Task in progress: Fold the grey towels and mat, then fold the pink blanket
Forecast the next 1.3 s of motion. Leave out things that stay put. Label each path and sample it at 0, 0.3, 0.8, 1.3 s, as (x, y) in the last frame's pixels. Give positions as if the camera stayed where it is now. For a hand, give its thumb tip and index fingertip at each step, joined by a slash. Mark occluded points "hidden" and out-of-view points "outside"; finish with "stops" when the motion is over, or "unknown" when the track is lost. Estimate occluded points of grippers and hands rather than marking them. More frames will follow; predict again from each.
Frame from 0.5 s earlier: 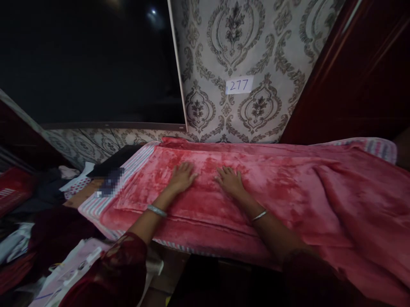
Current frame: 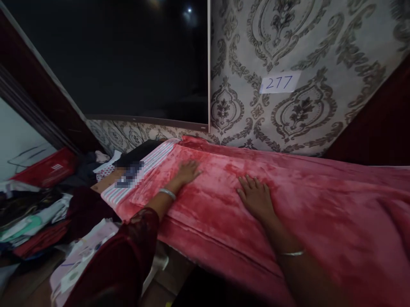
left hand: (200, 172)/(199, 164) (183, 160)/(181, 154) (212, 162)/(209, 155) (185, 154)/(185, 149)
right hand: (239, 189)/(240, 178) (239, 189)/(239, 178) (243, 175)/(244, 166) (243, 176)/(246, 167)

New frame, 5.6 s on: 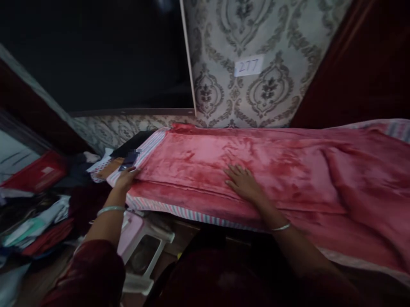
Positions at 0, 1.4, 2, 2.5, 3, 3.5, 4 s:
pink fleece blanket: (259, 169) (259, 169) (249, 167) (246, 164) (265, 166) (266, 165) (270, 165)
left hand: (141, 167)/(138, 167) (142, 171)/(139, 170) (142, 171)/(138, 169) (166, 147)/(168, 137) (220, 181)/(225, 173) (221, 179)/(229, 174) (231, 188)/(236, 186)
right hand: (226, 180)/(224, 170) (202, 169)/(200, 160) (193, 169)/(192, 159) (206, 147)/(204, 144) (233, 147)/(228, 148) (226, 142)/(227, 132) (233, 142)/(234, 133)

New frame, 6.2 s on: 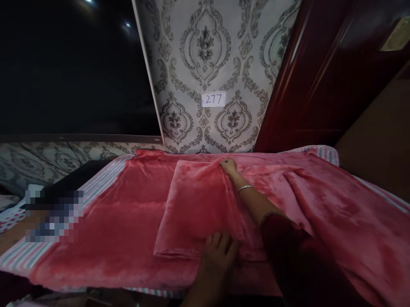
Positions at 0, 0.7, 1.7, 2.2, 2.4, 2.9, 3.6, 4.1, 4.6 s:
pink fleece blanket: (247, 206) (252, 207) (253, 204) (257, 208) stops
left hand: (233, 246)/(236, 242) (231, 249)/(236, 241) (230, 250)/(238, 242) (232, 250)/(239, 241) (233, 252)/(238, 243) (234, 266)/(241, 254) (218, 171)/(220, 165) (224, 173)/(224, 165) (207, 166)/(203, 158)
right hand: (219, 162)/(220, 166) (221, 170)/(224, 175) (227, 193)/(225, 180) (228, 195)/(228, 179) (218, 201)/(222, 181) (210, 190)/(216, 176) (209, 194)/(217, 181) stops

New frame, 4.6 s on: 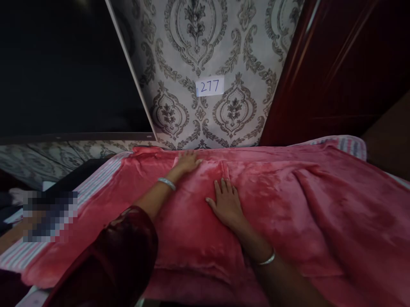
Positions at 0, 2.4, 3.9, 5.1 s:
pink fleece blanket: (259, 213) (173, 214) (188, 195) (190, 206)
left hand: (204, 163)/(201, 155) (58, 237)/(64, 228) (200, 211)/(204, 195) (221, 200)/(221, 187)

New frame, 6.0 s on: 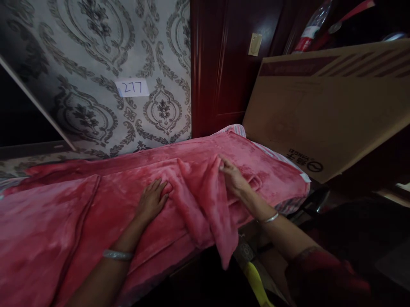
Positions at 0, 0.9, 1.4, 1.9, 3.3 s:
pink fleece blanket: (138, 209) (152, 196) (151, 198) (146, 204) (143, 205)
right hand: (219, 167)/(216, 153) (227, 150)/(229, 151) (227, 144)/(226, 141) (244, 172)/(248, 176) (265, 183)/(265, 185)

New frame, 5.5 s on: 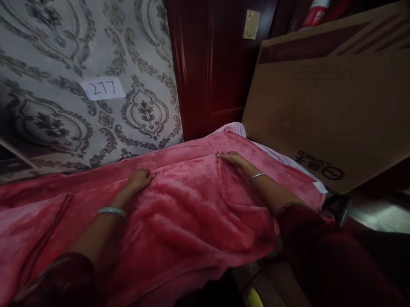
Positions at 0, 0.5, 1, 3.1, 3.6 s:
pink fleece blanket: (141, 223) (141, 213) (144, 211) (144, 225) (142, 229)
left hand: (154, 174)/(151, 178) (145, 161)/(142, 161) (157, 170)/(156, 170) outside outside
right hand: (216, 155)/(221, 159) (218, 143)/(219, 143) (239, 173)/(237, 174) (266, 198)/(273, 199) unknown

